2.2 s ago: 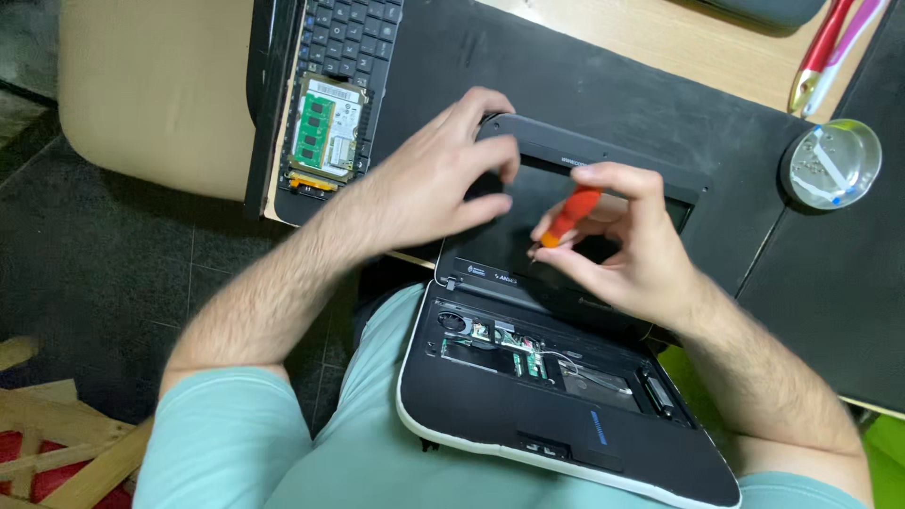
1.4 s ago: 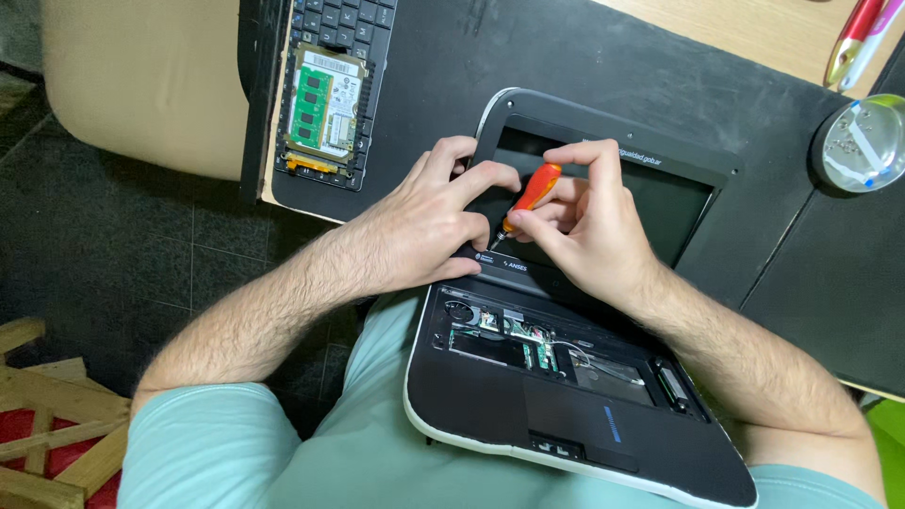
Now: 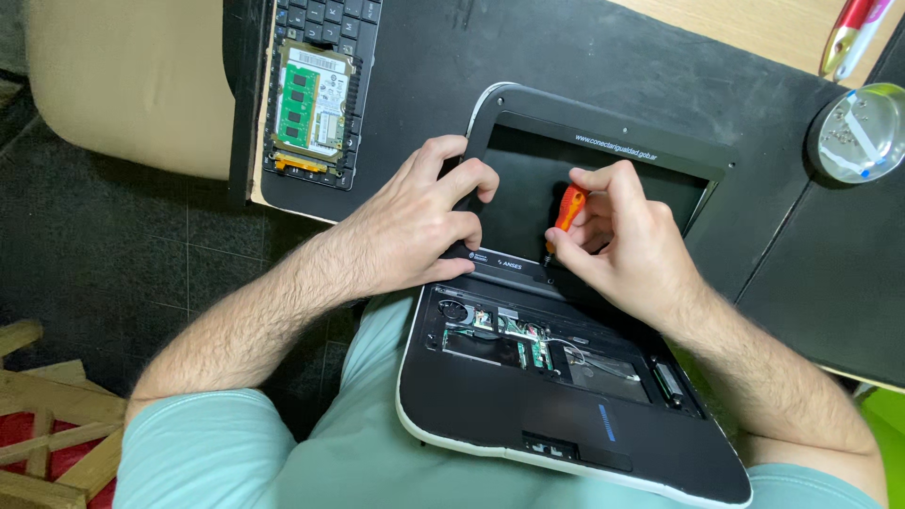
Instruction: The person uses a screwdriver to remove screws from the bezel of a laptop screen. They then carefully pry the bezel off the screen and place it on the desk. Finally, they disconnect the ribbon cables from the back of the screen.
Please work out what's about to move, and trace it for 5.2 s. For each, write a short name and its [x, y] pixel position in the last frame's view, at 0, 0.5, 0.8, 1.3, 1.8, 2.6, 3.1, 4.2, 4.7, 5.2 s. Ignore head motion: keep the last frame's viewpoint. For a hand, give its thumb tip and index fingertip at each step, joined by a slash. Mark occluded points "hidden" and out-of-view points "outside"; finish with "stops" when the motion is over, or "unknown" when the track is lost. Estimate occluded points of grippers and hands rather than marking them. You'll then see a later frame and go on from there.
orange-red screwdriver: [567, 213] [581, 234] [586, 217] [590, 220] [598, 219] [625, 271] [775, 231] [770, 223] [771, 211] [748, 225]
black screen bezel: [587, 209] [587, 211] [584, 211] [585, 213] [587, 214] [594, 214] [602, 212] [599, 179] [353, 55] [83, 66]
left hand: [468, 272]/[462, 245] [467, 270]/[467, 247] [474, 268]/[471, 247] [471, 269]/[468, 247] [475, 265]/[467, 247] [475, 270]/[466, 250] [471, 229]/[495, 203] [443, 197]/[447, 162] [208, 152]/[191, 131] [97, 135]/[87, 154]
right hand: [555, 238]/[579, 191] [564, 261]/[601, 212] [569, 242]/[604, 197] [575, 246]/[605, 197] [585, 239]/[615, 197] [607, 280]/[636, 245] [751, 247]/[813, 194] [696, 281]/[752, 216] [720, 278]/[746, 216] [733, 264]/[747, 265]

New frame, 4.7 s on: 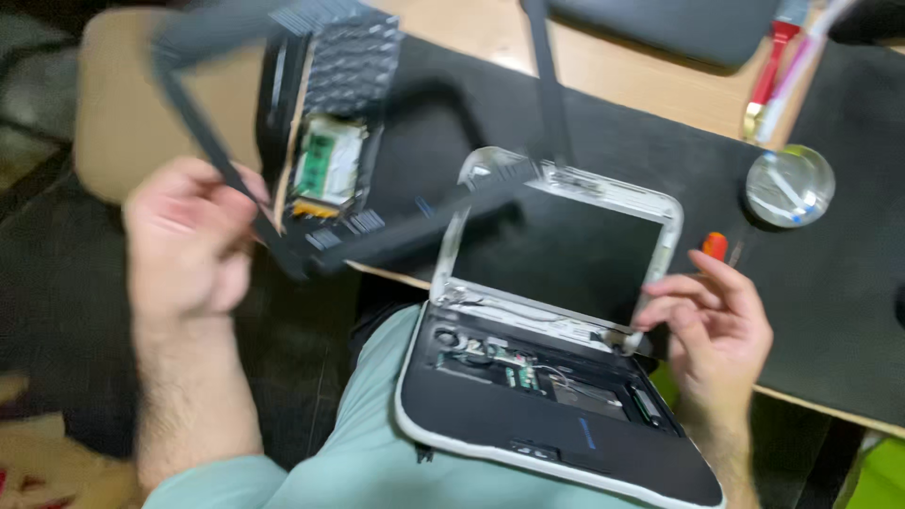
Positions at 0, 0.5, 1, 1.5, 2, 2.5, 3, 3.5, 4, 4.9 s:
orange-red screwdriver: [713, 250] [703, 268] [708, 267] [719, 258] [703, 262] [647, 197] [481, 138] [478, 139] [458, 157] [466, 139]
black screen bezel: [371, 127] [133, 133] [232, 127] [229, 118] stops
left hand: [248, 198]/[236, 182] [132, 191]/[121, 206] [231, 183]/[223, 193] [234, 158]/[250, 179] [483, 204]/[467, 164] [450, 188]/[459, 164] [447, 178]/[457, 160] [444, 179]/[456, 164] [448, 181]/[443, 176] [447, 181]/[456, 167]
right hand: [678, 307]/[695, 256] [695, 302]/[707, 303] [694, 303]/[698, 307] [712, 289]/[730, 282] [680, 281]/[715, 269] [617, 216]/[652, 177] [471, 159]/[478, 103] [470, 158]/[474, 108] [450, 165]/[428, 135] [462, 143]/[442, 129]

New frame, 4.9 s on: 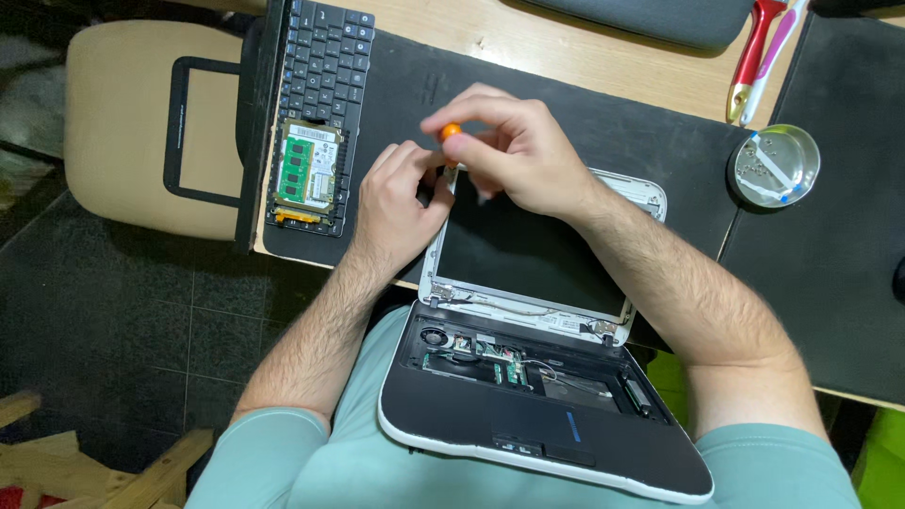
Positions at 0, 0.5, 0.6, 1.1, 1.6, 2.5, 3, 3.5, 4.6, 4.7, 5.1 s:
orange-red screwdriver: [451, 137] [462, 147] [466, 143] [454, 141] [487, 132] [897, 173] outside [793, 194] [673, 349] [662, 335] [671, 335]
left hand: [438, 180]/[446, 165] [449, 178]/[442, 176] [448, 178]/[435, 182] [450, 179]/[441, 174] [448, 179]/[454, 160] stops
right hand: [448, 141]/[427, 128] [465, 124]/[453, 114] [451, 145]/[467, 130] [461, 129]/[431, 121] [505, 104]/[476, 109] [860, 155]/[851, 165] [889, 152]/[888, 151] [748, 198]/[753, 173] [631, 329]/[649, 329] [640, 329]/[672, 333] [690, 351]/[677, 332]

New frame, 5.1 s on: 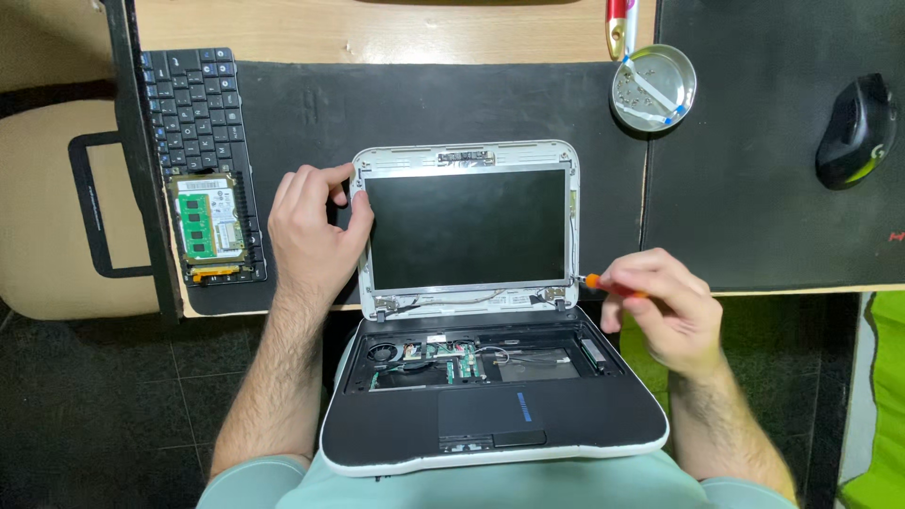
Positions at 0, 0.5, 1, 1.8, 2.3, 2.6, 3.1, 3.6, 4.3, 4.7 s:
orange-red screwdriver: [608, 284] [618, 286] [622, 290] [616, 284] [627, 271] [625, 287] [621, 283] [637, 280] [737, 98] [640, 144]
right hand: [630, 295]/[612, 280] [653, 284]/[612, 278] [644, 303]/[631, 279] [636, 297]/[609, 274] [670, 270]/[616, 249] [658, 305]/[624, 260] [627, 296]/[607, 271] [616, 280]/[607, 260] [686, 87]/[728, 93] [600, 152]/[666, 100]

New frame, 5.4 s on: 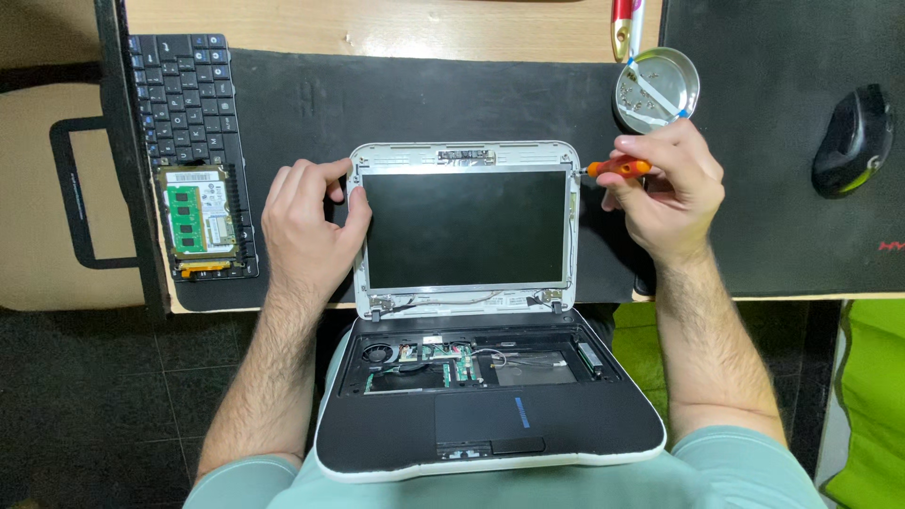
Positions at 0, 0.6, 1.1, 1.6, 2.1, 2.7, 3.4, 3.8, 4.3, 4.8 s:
orange-red screwdriver: [618, 168] [622, 145] [628, 159] [622, 155] [626, 147] [626, 142] [748, 112] [748, 109] [667, 125] [372, 258]
right hand: [607, 166]/[625, 138] [664, 132]/[661, 94] [674, 129]/[652, 127] [650, 146]/[633, 133] [671, 129]/[631, 106] [637, 141]/[626, 119] [784, 114]/[769, 104] [704, 85]/[716, 89] [611, 129]/[672, 108] [367, 280]/[360, 253]

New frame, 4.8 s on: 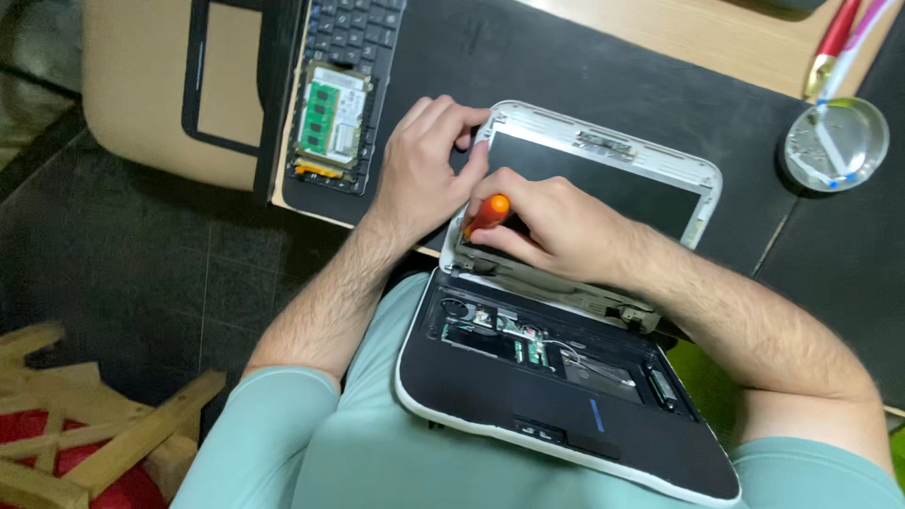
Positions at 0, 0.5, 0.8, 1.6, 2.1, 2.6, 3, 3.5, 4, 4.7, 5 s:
orange-red screwdriver: [488, 215] [480, 216] [456, 232] [447, 255] [448, 252] [453, 265] [449, 251] [445, 226] [452, 213] [856, 121] outside
right hand: [476, 235]/[477, 206] [468, 234]/[472, 209] [452, 243]/[449, 228] [431, 264]/[422, 256] [435, 250]/[416, 249] [437, 298]/[439, 258] [434, 279]/[428, 247] [448, 220]/[416, 219] [455, 214]/[413, 197] [773, 144]/[826, 107] [898, 103]/outside

